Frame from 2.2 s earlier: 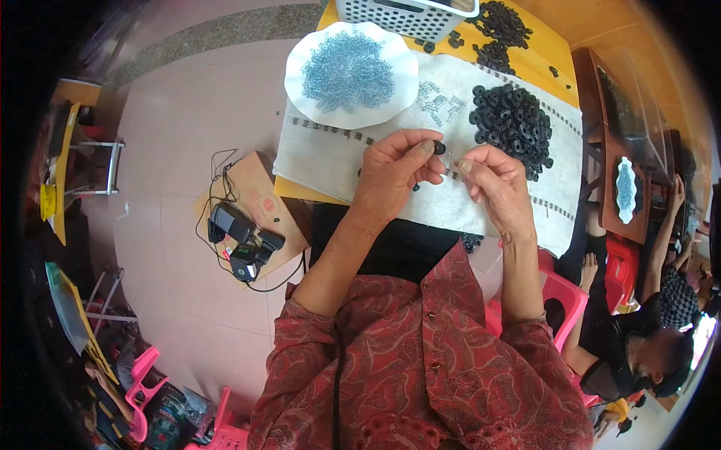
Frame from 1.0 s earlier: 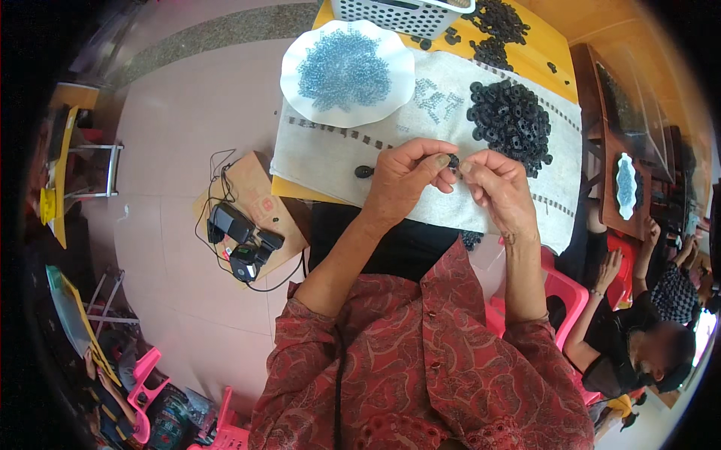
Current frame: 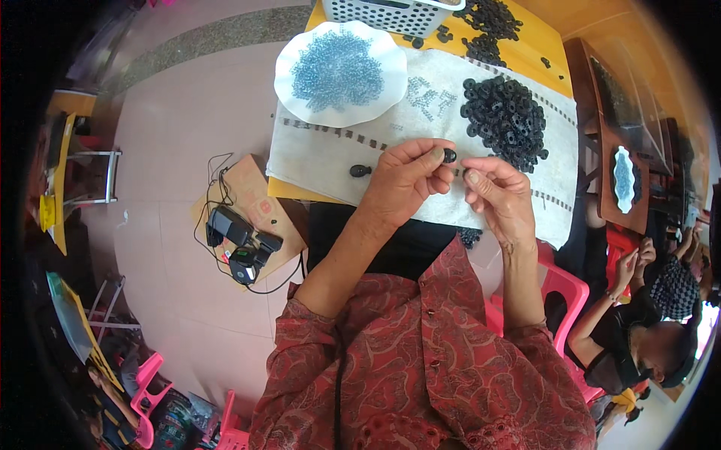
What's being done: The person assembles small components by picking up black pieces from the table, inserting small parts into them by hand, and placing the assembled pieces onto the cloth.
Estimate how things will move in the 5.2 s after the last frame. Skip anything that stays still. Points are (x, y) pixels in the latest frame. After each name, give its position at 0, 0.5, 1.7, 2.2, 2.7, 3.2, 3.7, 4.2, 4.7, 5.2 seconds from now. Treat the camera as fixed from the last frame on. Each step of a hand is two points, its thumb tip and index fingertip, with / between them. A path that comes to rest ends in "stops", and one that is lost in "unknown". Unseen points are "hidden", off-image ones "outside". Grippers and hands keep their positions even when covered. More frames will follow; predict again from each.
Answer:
black oval cord-lock body: (448, 155) (450, 158) (457, 165) (457, 168) (458, 169) (461, 174) (461, 179) (465, 181) (405, 169) (404, 166)
left hand: (436, 153)/(451, 146) (439, 155)/(452, 148) (449, 167)/(460, 155) (449, 169)/(459, 160) (449, 170)/(458, 161) (451, 173)/(460, 166) (457, 179)/(464, 172) (459, 181)/(468, 175) (401, 158)/(402, 153) (397, 157)/(397, 152)
right hand: (474, 175)/(465, 161) (476, 174)/(469, 162) (475, 172)/(470, 166) (471, 172)/(470, 170) (468, 174)/(467, 171) (475, 177)/(470, 175) (472, 179)/(473, 182) (477, 185)/(473, 182) (467, 195)/(467, 191) (495, 197)/(498, 192)

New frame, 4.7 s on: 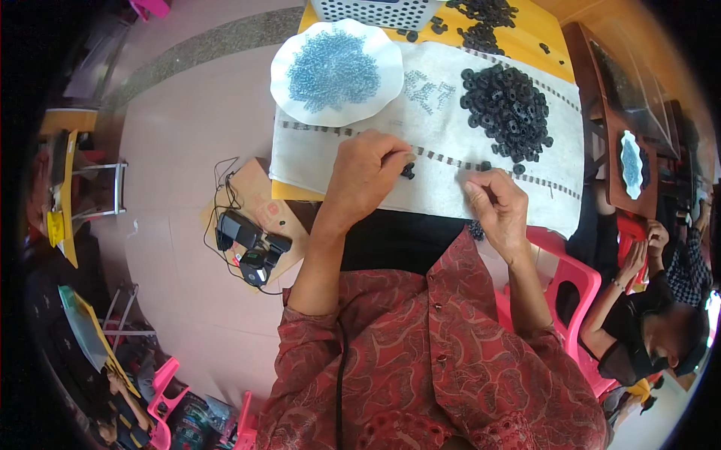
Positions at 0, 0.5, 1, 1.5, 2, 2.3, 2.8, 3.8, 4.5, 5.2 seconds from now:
black oval cord-lock body: (484, 166) (484, 166) (483, 168) (480, 181) (480, 192) (475, 191) (484, 189) (491, 187) (484, 182) (469, 170)
left hand: (403, 153)/(403, 148) (398, 152)/(399, 147) (457, 176)/(459, 167) (470, 178)/(479, 173) (476, 186)/(483, 181) (472, 189)/(477, 176) (481, 200)/(489, 180) (482, 183)/(490, 175) (477, 180)/(483, 172) (462, 166)/(468, 162)
right hand: (472, 187)/(472, 183) (502, 188)/(504, 183) (485, 178)/(489, 168) (485, 195)/(489, 178) (485, 203)/(488, 197) (483, 200)/(485, 195) (490, 198)/(492, 191) (502, 203)/(501, 192) (497, 184)/(497, 178) (498, 148)/(498, 143)

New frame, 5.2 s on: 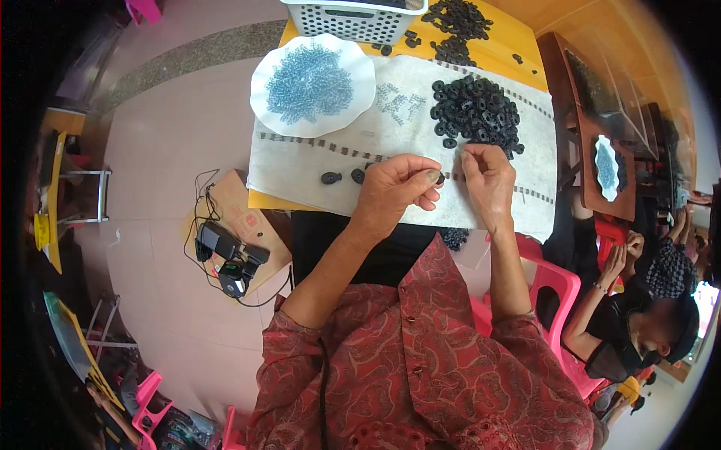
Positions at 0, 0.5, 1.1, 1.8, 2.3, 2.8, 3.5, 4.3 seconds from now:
black oval cord-lock body: (438, 178) (438, 179) (435, 171) (440, 174) (444, 177) (439, 171) (415, 152) (422, 157)
small black plunger: hidden (464, 156) (462, 162) (455, 170) hidden hidden hidden hidden
small metal spring: hidden hidden hidden hidden hidden hidden (429, 139) (431, 161)
right hand: (469, 156)/(468, 151) (475, 162)/(475, 155) (465, 167)/(466, 160) (460, 171)/(456, 162) (433, 134)/(428, 131) (413, 121)/(422, 121) (441, 140)/(435, 148) (443, 157)/(435, 169)

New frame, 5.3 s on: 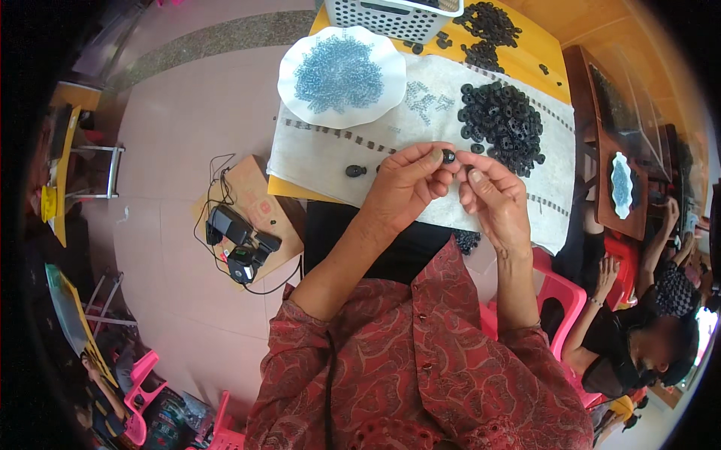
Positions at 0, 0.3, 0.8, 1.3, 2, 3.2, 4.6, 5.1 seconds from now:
black oval cord-lock body: (447, 156) (447, 157) (448, 159) (451, 161) (456, 167) (458, 170) (459, 174) (457, 177)
left hand: (435, 153)/(450, 147) (434, 154)/(449, 148) (436, 157)/(449, 150) (438, 157)/(450, 151) (444, 164)/(459, 157) (448, 169)/(460, 160) (450, 173)/(460, 167) (445, 176)/(456, 172)
right hand: (476, 168)/(462, 157) (471, 177)/(470, 161) (467, 182)/(469, 167) (477, 179)/(473, 168) (482, 179)/(476, 168) (475, 177)/(473, 172) (471, 179)/(474, 178) (467, 182)/(472, 185)

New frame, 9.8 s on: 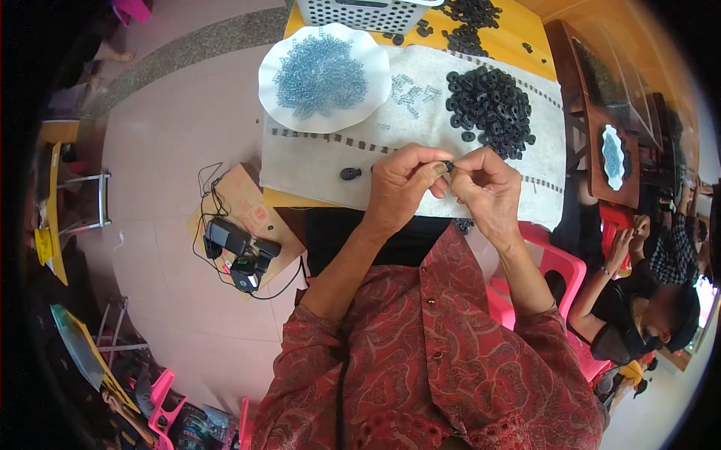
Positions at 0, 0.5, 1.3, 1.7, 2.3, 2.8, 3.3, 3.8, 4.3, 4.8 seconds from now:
black oval cord-lock body: (447, 166) (444, 166) (447, 170) (449, 167) (455, 171) (444, 177) (408, 173) (407, 169) stops
left hand: (438, 166)/(448, 159) (435, 166)/(444, 156) (440, 171)/(446, 164) (439, 166)/(447, 157) (445, 173)/(455, 161) (438, 179)/(445, 171) (369, 143)/(372, 139) (381, 134)/(378, 133) (373, 128)/(372, 127) (386, 132)/(377, 128)
right hand: (455, 172)/(458, 173) (460, 172)/(453, 169) (456, 172)/(457, 175) (468, 166)/(458, 168) (473, 172)/(463, 172) (457, 181)/(451, 178) (424, 176)/(421, 175) (422, 171)/(422, 165) stops

